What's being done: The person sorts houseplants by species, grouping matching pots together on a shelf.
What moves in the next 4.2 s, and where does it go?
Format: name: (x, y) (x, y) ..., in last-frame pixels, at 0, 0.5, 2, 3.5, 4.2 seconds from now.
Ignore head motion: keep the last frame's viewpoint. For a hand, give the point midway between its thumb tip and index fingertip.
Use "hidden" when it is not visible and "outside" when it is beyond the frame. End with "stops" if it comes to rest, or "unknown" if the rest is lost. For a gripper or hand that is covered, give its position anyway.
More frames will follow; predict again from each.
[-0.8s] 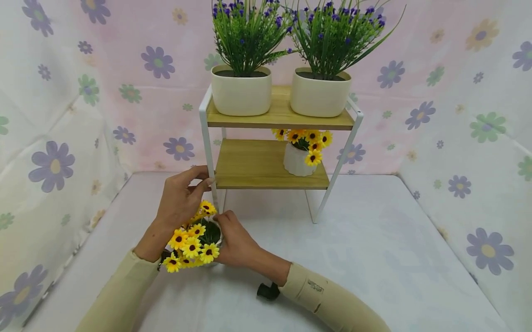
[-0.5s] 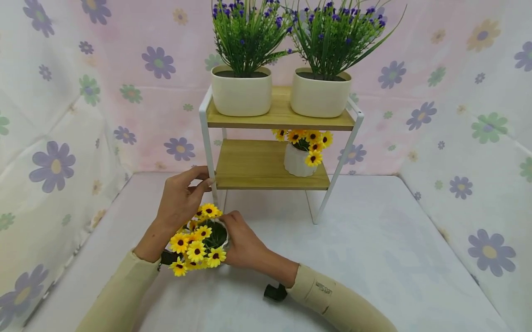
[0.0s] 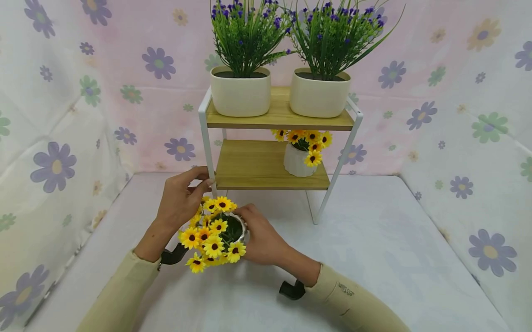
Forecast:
white pot of yellow sunflowers: (218, 236) (232, 209) (242, 157) stops
right hand: (221, 233) (235, 209) (246, 149) (253, 159) (287, 187)

